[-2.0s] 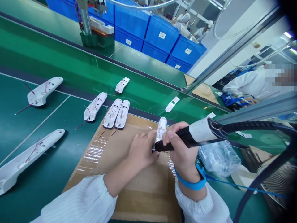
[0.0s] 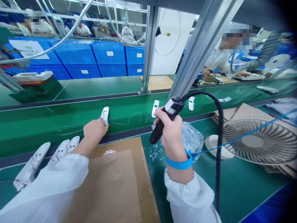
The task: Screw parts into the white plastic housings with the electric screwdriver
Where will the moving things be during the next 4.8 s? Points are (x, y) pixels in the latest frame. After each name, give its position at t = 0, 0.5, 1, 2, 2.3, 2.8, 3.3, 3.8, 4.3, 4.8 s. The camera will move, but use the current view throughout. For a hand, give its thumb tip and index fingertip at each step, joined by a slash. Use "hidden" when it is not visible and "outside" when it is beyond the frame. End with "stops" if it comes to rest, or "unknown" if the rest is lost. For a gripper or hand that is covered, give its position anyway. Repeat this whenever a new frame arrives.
black electric screwdriver: (166, 119) (158, 122) (109, 156) (106, 171) (107, 172) (106, 170) (113, 160) (150, 147) (151, 127) (105, 171)
white plastic housing with wires: (105, 115) (118, 146) (127, 150) (130, 150) (131, 149) (133, 148) (132, 149) (128, 151) (126, 153) (126, 150)
left hand: (106, 124)/(101, 125) (114, 161)/(114, 165) (122, 174)/(117, 176) (118, 176)/(118, 158) (118, 176)/(118, 160) (119, 177)/(119, 162) (119, 176)/(119, 164) (116, 174)/(116, 164) (115, 172)/(116, 160) (119, 174)/(120, 177)
right hand: (155, 108)/(158, 112) (148, 111)/(153, 114) (95, 150)/(103, 147) (95, 166)/(100, 164) (95, 168)/(98, 166) (94, 168)/(99, 168) (98, 163)/(106, 161) (128, 139)/(136, 140) (139, 122)/(145, 124) (89, 170)/(96, 168)

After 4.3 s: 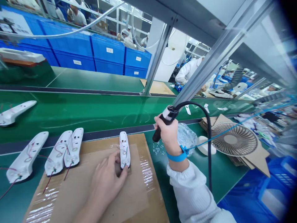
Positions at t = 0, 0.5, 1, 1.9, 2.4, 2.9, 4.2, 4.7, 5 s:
black electric screwdriver: (164, 122) (154, 145) (157, 150) (132, 150) (132, 151) (131, 151) hidden hidden hidden
white plastic housing with wires: (124, 149) (123, 148) (124, 150) (128, 146) (128, 146) (129, 146) (107, 145) outside outside
left hand: (122, 165)/(121, 153) (129, 165)/(129, 167) (126, 168)/(123, 155) (125, 169)/(125, 157) (126, 169)/(125, 156) (127, 169)/(125, 158) (100, 168)/(94, 149) outside (113, 120)/(110, 119)
right hand: (154, 116)/(157, 120) (136, 145)/(141, 145) (134, 150)/(139, 150) (115, 153)/(117, 153) stops

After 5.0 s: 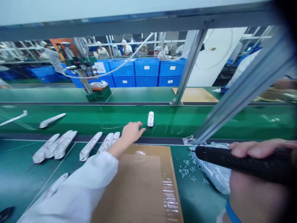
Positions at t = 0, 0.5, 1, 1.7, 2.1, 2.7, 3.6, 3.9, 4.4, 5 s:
black electric screwdriver: hidden (237, 140) (196, 138) (165, 156) (161, 159) (159, 165) (160, 162) (161, 159) (211, 144) (210, 140)
white plastic housing with wires: (151, 119) (151, 130) (154, 158) (157, 155) (156, 157) (156, 156) (151, 156) (150, 157) (149, 158) (147, 160)
left hand: (141, 128)/(139, 126) (152, 141)/(149, 143) (148, 174)/(146, 178) (150, 176)/(152, 179) (147, 178)/(148, 169) (146, 179)/(148, 167) (146, 179)/(147, 170) (145, 179)/(146, 170) (144, 173)/(143, 163) (145, 174)/(145, 167)

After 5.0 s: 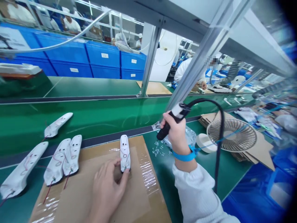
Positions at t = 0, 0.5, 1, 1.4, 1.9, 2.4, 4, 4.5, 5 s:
black electric screwdriver: (173, 120) (150, 147) (149, 149) (138, 163) (127, 165) (124, 161) hidden (207, 116) (185, 118)
white plastic housing with wires: (125, 153) (106, 160) (106, 160) (108, 161) (104, 163) (103, 163) hidden hidden hidden
white plastic housing with wires: (58, 125) (58, 125) (58, 125) (58, 125) (58, 125) (58, 125) (58, 125) (145, 111) (131, 148)
left hand: (124, 168)/(122, 162) (130, 170)/(132, 174) (132, 172)/(130, 177) (126, 171)/(125, 156) (127, 171)/(127, 159) (128, 171)/(127, 159) outside (139, 119)/(136, 121) (122, 166)/(118, 171)
right hand: (162, 113)/(165, 119) (135, 148)/(138, 148) (136, 150)/(139, 151) (114, 164)/(122, 162) (106, 167)/(114, 165) (107, 164)/(112, 165) unknown

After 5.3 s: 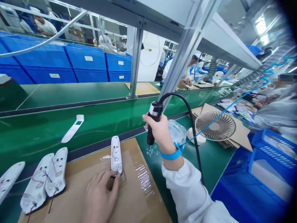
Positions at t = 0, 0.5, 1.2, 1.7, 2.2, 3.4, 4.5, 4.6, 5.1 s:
black electric screwdriver: (154, 122) (151, 124) (137, 145) (135, 147) (133, 149) (125, 153) (161, 121) (158, 120) (154, 123)
white plastic housing with wires: (116, 155) (114, 156) (101, 164) (101, 164) (101, 164) (108, 163) (118, 161) stops
white plastic housing with wires: outside outside outside outside outside outside (96, 126) (99, 125) (88, 162)
left hand: (116, 174)/(116, 176) (116, 173)/(116, 175) (126, 177)/(126, 182) (124, 178)/(125, 183) (124, 179)/(123, 185) (119, 180)/(117, 171) (94, 138)/(88, 139) (98, 134)/(91, 136) (86, 185)/(81, 194)
right hand: (142, 115)/(146, 118) (140, 117)/(144, 119) (121, 144)/(126, 142) (118, 150)/(123, 146) (116, 155)/(120, 151) (107, 161)/(115, 157) (147, 116)/(152, 119) (144, 116)/(149, 120) (143, 118)/(147, 122)

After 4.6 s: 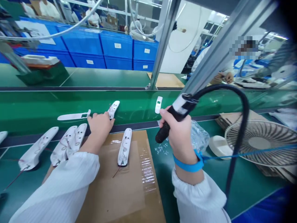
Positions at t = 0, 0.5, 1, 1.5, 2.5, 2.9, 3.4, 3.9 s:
black electric screwdriver: (175, 116) (169, 118) (174, 119) (184, 117) (187, 121) (188, 120) (206, 126) (115, 163)
white plastic housing with wires: (114, 109) (99, 140) (97, 143) stops
left hand: (113, 118)/(108, 118) (96, 159)/(92, 164) (138, 166)/(137, 170) (158, 151)/(160, 153) (157, 151)/(161, 153) (157, 151)/(161, 154) (122, 161)/(118, 145) (126, 166)/(124, 146)
right hand: (159, 108)/(164, 114) (157, 111)/(162, 116) (162, 112)/(166, 116) (166, 112)/(171, 116) (169, 116)/(173, 118) (170, 115)/(175, 116) (180, 119)/(186, 123) (95, 158)/(101, 158)

